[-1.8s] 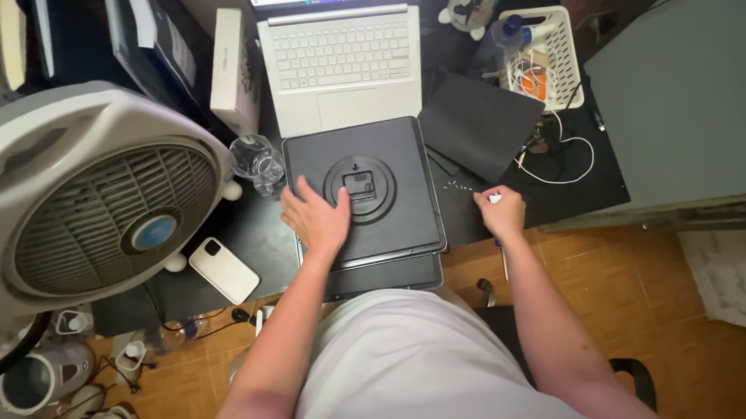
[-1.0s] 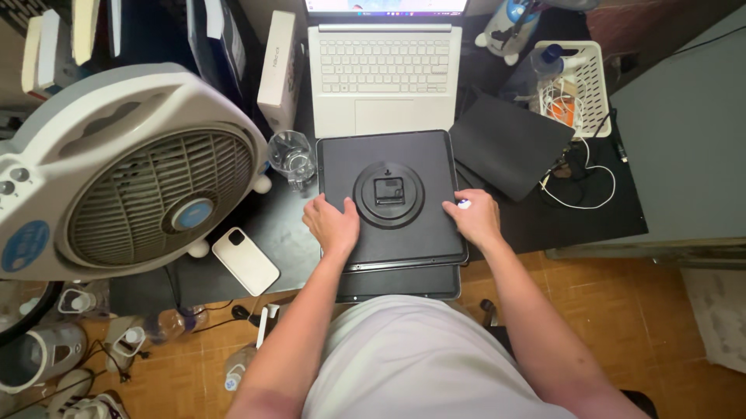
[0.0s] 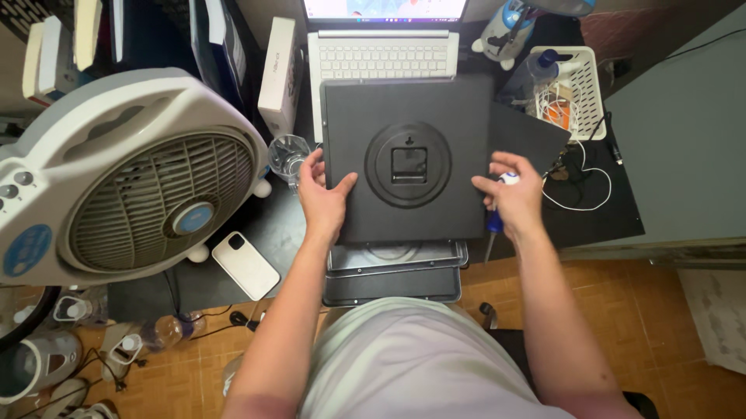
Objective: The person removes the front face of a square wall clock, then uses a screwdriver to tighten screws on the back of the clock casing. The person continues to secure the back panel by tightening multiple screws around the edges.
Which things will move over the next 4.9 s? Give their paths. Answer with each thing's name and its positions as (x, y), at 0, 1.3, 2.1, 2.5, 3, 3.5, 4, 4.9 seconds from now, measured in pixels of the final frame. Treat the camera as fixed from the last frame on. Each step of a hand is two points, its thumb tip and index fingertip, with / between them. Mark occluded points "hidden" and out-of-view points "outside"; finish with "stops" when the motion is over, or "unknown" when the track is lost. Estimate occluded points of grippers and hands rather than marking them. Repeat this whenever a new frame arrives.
square wall clock body with black back: (407, 161) (413, 176) (417, 172) (433, 145) (437, 150) (434, 154) (437, 154) (431, 165)
blue and white screwdriver: (497, 216) (531, 188) (517, 216) (518, 214) (520, 215) (523, 207) (520, 213) (508, 238)
left hand: (355, 178)/(323, 153) (344, 178)/(328, 174) (341, 183)/(328, 161) (315, 186)/(352, 175) (347, 186)/(351, 183) (354, 187)/(356, 185) stops
right hand: (475, 182)/(494, 157) (509, 187)/(505, 166) (501, 188)/(484, 177) (508, 189)/(499, 167) (509, 191)/(500, 168) (508, 193)/(499, 172) (508, 193)/(499, 174) (511, 178)/(497, 173)

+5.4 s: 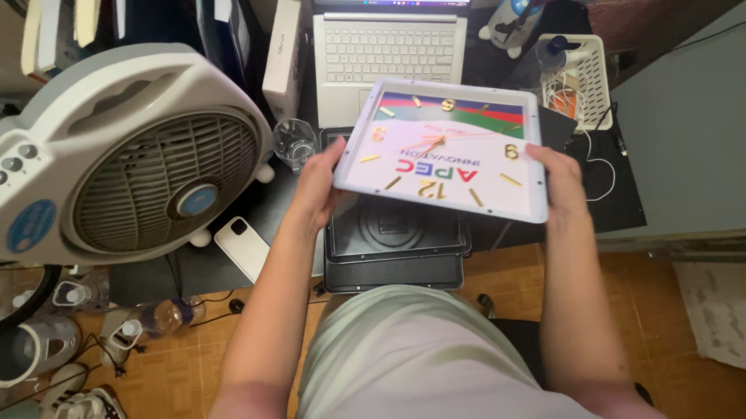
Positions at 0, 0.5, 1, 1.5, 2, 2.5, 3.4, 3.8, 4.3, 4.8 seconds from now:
square wall clock body with black back: (443, 149) (519, 131) (553, 135) (470, 163) (450, 168) (423, 128) (394, 180) stops
blue and white screwdriver: (502, 235) (541, 231) (558, 234) (533, 238) (504, 243) (531, 198) (530, 224) (529, 232) (509, 212) (534, 239)
left hand: (340, 139)/(362, 151) (385, 214)/(384, 192) (400, 235)/(386, 194) (361, 190)/(338, 151) (347, 171)/(340, 137) (340, 145)/(326, 138) (336, 177)/(324, 189) (342, 182)/(325, 188) (352, 189)/(326, 188) (348, 192)/(318, 187)
right hand: (532, 149)/(521, 149) (608, 151)/(598, 144) (640, 164)/(630, 156) (564, 161)/(542, 158) (539, 154)/(530, 133) (536, 129)/(516, 145) (444, 169)/(466, 193) (445, 173)/(467, 182) stops

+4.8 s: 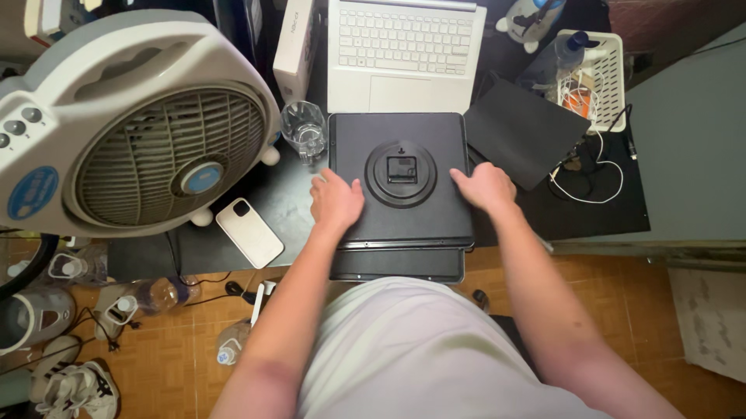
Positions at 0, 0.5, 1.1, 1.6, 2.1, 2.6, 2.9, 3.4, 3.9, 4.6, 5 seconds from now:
square wall clock body with black back: (401, 178) (403, 181) (400, 199) (397, 220) (395, 219) stops
clock front frame with clear pane: (403, 248) (402, 184) (401, 196) (400, 214) (400, 214) (413, 199) (412, 200) (433, 192) stops
blue and white screwdriver: (542, 242) (500, 223) (496, 235) (497, 253) (500, 250) (502, 247) (521, 245) (497, 249) stops
left hand: (357, 183)/(327, 176) (347, 179)/(341, 182) (344, 199)/(336, 192) (346, 235)/(333, 212) (340, 205)/(332, 209) (336, 193)/(320, 192) (336, 190)/(316, 186) (337, 184)/(317, 191) (338, 203)/(327, 201) (343, 201)/(320, 197) (339, 201)/(333, 204)
right hand: (452, 173)/(476, 183) (456, 177)/(469, 192) (456, 202)/(466, 211) (453, 222)/(465, 225) (452, 221)/(464, 224) (461, 215)/(463, 215) (491, 203)/(490, 204) (460, 216)/(459, 214) (458, 212)/(461, 222) (451, 219)/(458, 215) (452, 222)/(459, 217)

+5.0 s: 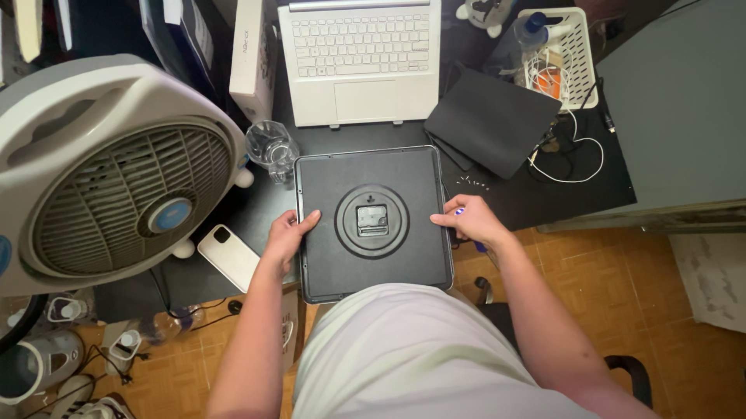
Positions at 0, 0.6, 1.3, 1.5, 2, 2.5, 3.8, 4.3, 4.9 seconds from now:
blue and white screwdriver: (479, 244) (525, 222) (518, 217) (485, 181) (376, 183) (364, 181) (370, 159) (374, 161) (450, 194)
small silver screw: hidden (474, 183) (472, 179) (469, 180) (314, 197) stops
left hand: (318, 215)/(313, 218) (315, 214)/(314, 216) (315, 212)/(313, 220) (315, 214)/(311, 223) (329, 216)/(310, 233) (335, 218)/(321, 227) (318, 208)/(322, 215) (318, 208)/(322, 211) (337, 221)/(326, 224)
right hand: (434, 221)/(442, 214) (477, 187)/(480, 184) (474, 182)/(474, 180) (473, 174)/(475, 177) (316, 198)/(320, 195) (308, 196)/(313, 192) (352, 181)/(357, 156) (353, 178)/(360, 157) (409, 160)/(435, 142)

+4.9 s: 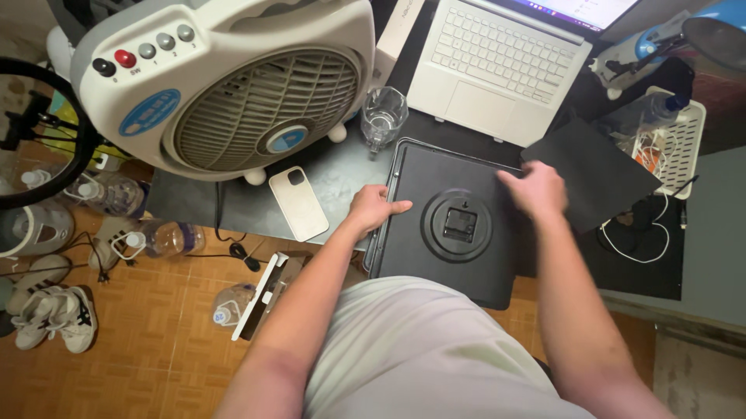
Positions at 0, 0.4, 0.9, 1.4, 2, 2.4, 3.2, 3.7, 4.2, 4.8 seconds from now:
blue and white screwdriver: (521, 221) (556, 258) (550, 258) (550, 206) (434, 151) (431, 152) (430, 150) (430, 150) (425, 152) (418, 153)
left hand: (410, 206)/(394, 205) (411, 207)/(389, 209) (408, 205)/(388, 209) (408, 205)/(388, 209) (409, 203)/(384, 209) (410, 204)/(385, 208) (409, 204)/(386, 208) (410, 206)/(389, 171) stops
right hand: (495, 176)/(523, 169) (519, 222)/(524, 223) (518, 216)/(522, 223) (551, 170)/(555, 153) (442, 133)/(456, 125) (434, 133)/(448, 126) (434, 131)/(447, 124) (434, 131)/(448, 123) (426, 136)/(441, 124) (416, 138)/(430, 124)

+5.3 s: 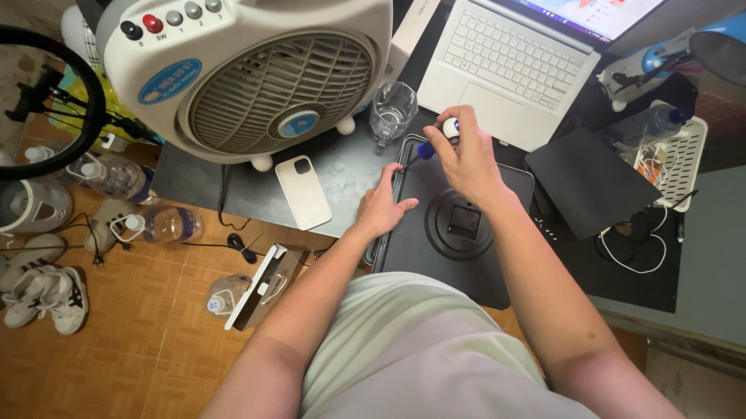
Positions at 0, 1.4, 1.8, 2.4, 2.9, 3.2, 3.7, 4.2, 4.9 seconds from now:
right hand: (430, 131)/(443, 119) (417, 130)/(439, 113) (430, 148)/(427, 130) (422, 128)/(435, 113) (427, 117)/(459, 119) (429, 118)/(441, 106) (416, 127)/(453, 119) (429, 144)/(419, 111) (412, 131)/(424, 118)

